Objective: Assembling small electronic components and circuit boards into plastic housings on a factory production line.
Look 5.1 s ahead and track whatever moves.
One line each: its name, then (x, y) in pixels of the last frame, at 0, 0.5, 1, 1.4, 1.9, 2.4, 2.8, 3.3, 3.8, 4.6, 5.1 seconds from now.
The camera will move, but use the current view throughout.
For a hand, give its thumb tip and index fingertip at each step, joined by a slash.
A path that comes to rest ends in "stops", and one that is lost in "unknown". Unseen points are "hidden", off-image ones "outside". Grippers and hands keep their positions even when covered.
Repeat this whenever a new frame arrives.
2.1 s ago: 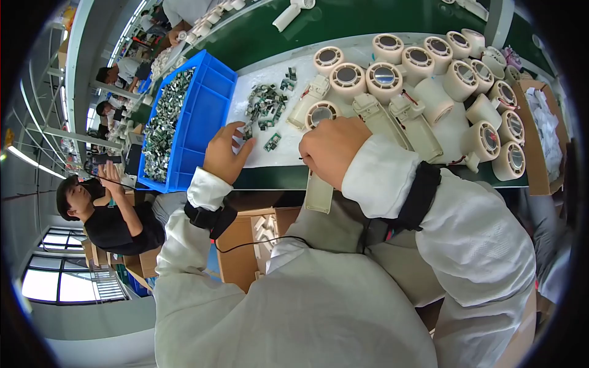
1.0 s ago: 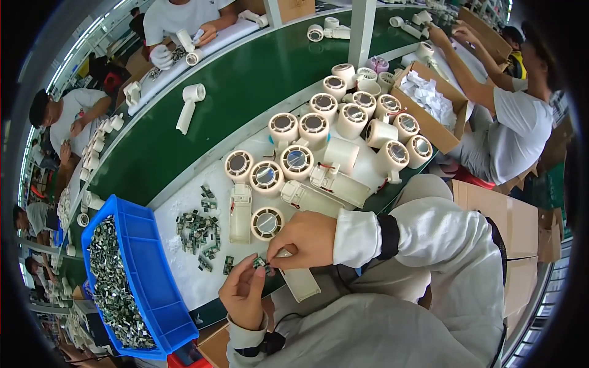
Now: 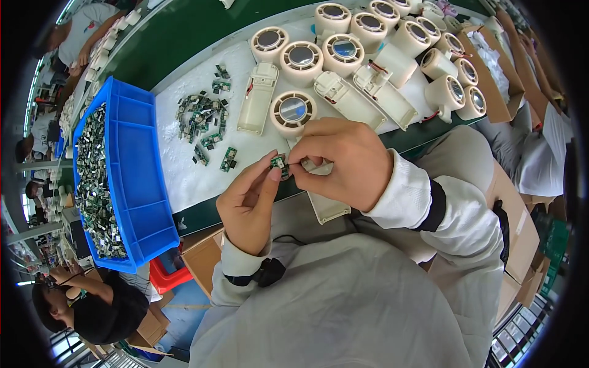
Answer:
cream fan housing: (322, 195) (319, 200) (306, 188) (305, 186) (302, 193) (311, 191) (314, 190) (303, 201) (323, 188) outside outside
small green circuit board: (280, 165) (267, 162) (256, 143) (269, 147) (275, 148) (281, 155) (283, 156) (285, 156) (275, 154) hidden hidden
left hand: (278, 177)/(271, 151) (268, 176)/(267, 159) (253, 156)/(249, 141) (266, 158)/(260, 140) (270, 156)/(268, 137) (277, 163)/(273, 142) (275, 169)/(274, 148) (281, 175)/(276, 154) (305, 191)/(278, 140) outside outside
right hand: (304, 169)/(300, 161) (286, 173)/(293, 169) (282, 163)/(276, 151) (300, 178)/(283, 171) (299, 177)/(290, 169) (302, 152)/(304, 144) (303, 156)/(302, 148) (299, 165)/(301, 159) (291, 154)/(296, 147) (327, 212)/(363, 196) (335, 103)/(368, 114)

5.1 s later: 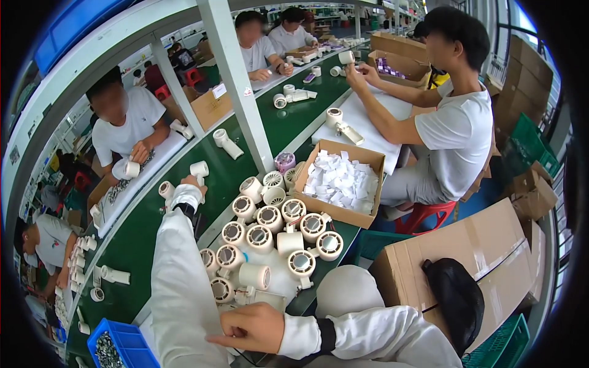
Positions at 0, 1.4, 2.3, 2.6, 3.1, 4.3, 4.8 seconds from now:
cream fan housing: (200, 173) (217, 352) (236, 362) (238, 364) (240, 366) (231, 357) (242, 359)
small green circuit board: (200, 361) (200, 361) (200, 361) (194, 358) (219, 356) (215, 350) (220, 352)
left hand: (206, 189)/(195, 184) (243, 358)/(232, 355) (230, 364)/(224, 362) (204, 361)/(195, 354) (222, 358)/(216, 349) (219, 355)/(209, 345) (223, 356)/(214, 345)
right hand: (215, 339)/(237, 332) (234, 342)/(222, 337) (229, 351)/(226, 349) (231, 351)/(227, 349) (232, 354)/(228, 351) (230, 347)/(221, 345) (234, 358)/(226, 353)

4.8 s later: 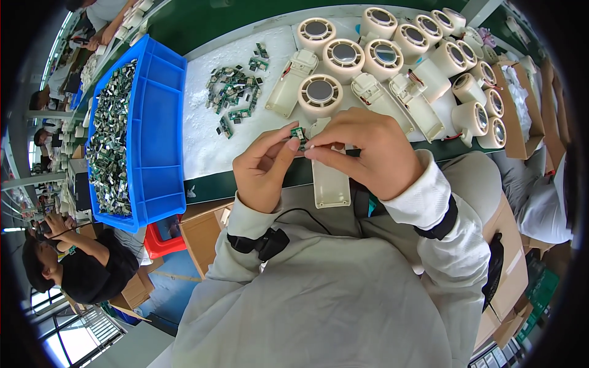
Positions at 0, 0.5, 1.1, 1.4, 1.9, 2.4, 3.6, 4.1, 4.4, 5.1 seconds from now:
cream fan housing: (328, 166) (329, 174) (339, 182) (324, 179) (326, 186) outside outside stops
cream fan housing: hidden hidden hidden hidden outside outside outside outside hidden (348, 137)
left hand: (294, 146)/(294, 123) (293, 146)/(293, 123) (300, 155)/(299, 136) (295, 154)/(292, 134) (292, 168)/(302, 121) outside outside outside (249, 19)/outside (300, 152)/(293, 130)
right hand: (319, 157)/(315, 144) (314, 160)/(313, 150) (323, 147)/(324, 141) (311, 149)/(315, 142) (316, 156)/(318, 138) (384, 170)/(385, 147) (337, 141)/(334, 130) (348, 123)/(349, 104) (339, 77)/(333, 14) (335, 126)/(315, 107)

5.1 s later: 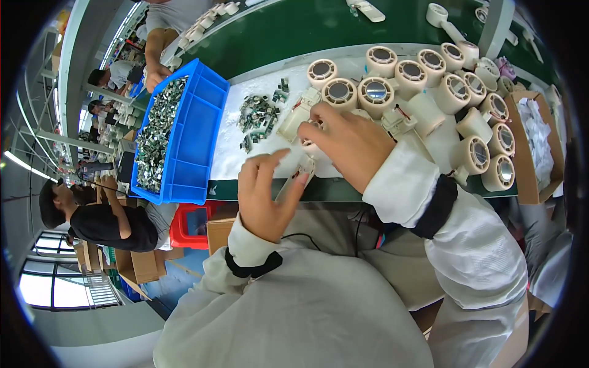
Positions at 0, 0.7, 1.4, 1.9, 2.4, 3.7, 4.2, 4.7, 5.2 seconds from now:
cream fan housing: (306, 158) (303, 192) (311, 183) (318, 188) (317, 188) (319, 195) (319, 197) (314, 184) (310, 184)
small green circuit board: (247, 144) (247, 144) (246, 148) (287, 165) (294, 163) (293, 163) (296, 164) (297, 153) (290, 156)
left hand: (296, 173)/(291, 153) (299, 185)/(291, 177) (248, 156)/(245, 148) (282, 179)/(282, 162) (291, 177)/(293, 158) (288, 176)/(290, 156) (291, 176)/(295, 156) (293, 169)/(293, 149) (289, 168)/(288, 148)
right hand: (331, 155)/(312, 137) (306, 179)/(308, 172) (309, 175)/(308, 169) (309, 173)/(311, 165) (310, 169)/(311, 161) (310, 172)/(315, 165) (311, 173)/(317, 168) (308, 165)/(314, 161) (307, 163)/(311, 156)

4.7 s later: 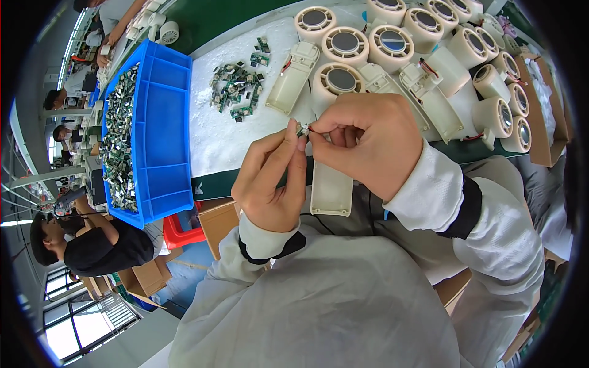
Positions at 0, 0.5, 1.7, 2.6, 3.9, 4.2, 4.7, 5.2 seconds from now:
cream fan housing: (333, 167) (329, 168) (320, 186) (339, 175) (324, 165) (340, 170) (334, 175) (329, 155)
small green circuit board: (303, 130) (295, 135) (307, 152) (294, 141) (284, 139) (294, 146) (292, 141) (283, 137)
left hand: (297, 149)/(295, 124) (293, 149)/(288, 124) (295, 163)/(299, 139) (295, 153)/(290, 130) (286, 150)/(288, 126) (294, 156)/(295, 132) (297, 159)/(291, 134) (314, 157)/(287, 109)
right hand: (319, 143)/(326, 136) (319, 141)/(323, 131) (322, 157)/(331, 152) (319, 142)/(320, 134) (317, 155)/(302, 145) (326, 144)/(321, 133) (318, 148)/(319, 141) (312, 132)/(313, 126)

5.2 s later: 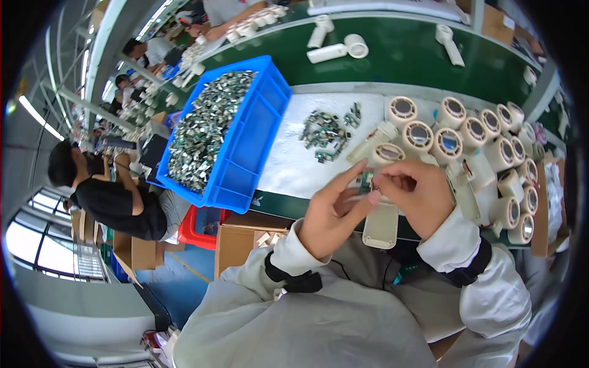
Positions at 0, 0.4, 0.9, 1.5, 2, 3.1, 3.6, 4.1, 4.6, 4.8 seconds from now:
cream fan housing: (383, 207) (361, 107) (431, 38) hidden hidden hidden hidden hidden hidden hidden
cream fan housing: (379, 136) (379, 136) (379, 136) (379, 136) (380, 134) (373, 208) (373, 215) (368, 210) (370, 211) (374, 212)
left hand: (372, 205)/(364, 164) (338, 88)/(345, 81) (405, 40)/(398, 32) (354, 112)/(343, 102) (363, 124)/(357, 119) (355, 190)/(348, 187) (350, 180)/(351, 172) (351, 192)/(353, 173) (348, 191)/(355, 176) (345, 192)/(355, 179)
right hand: (379, 186)/(380, 183) (391, 183)/(385, 157) (397, 173)/(394, 166) (387, 204)/(404, 203) (387, 203)/(405, 203) (368, 195)/(372, 189) stops

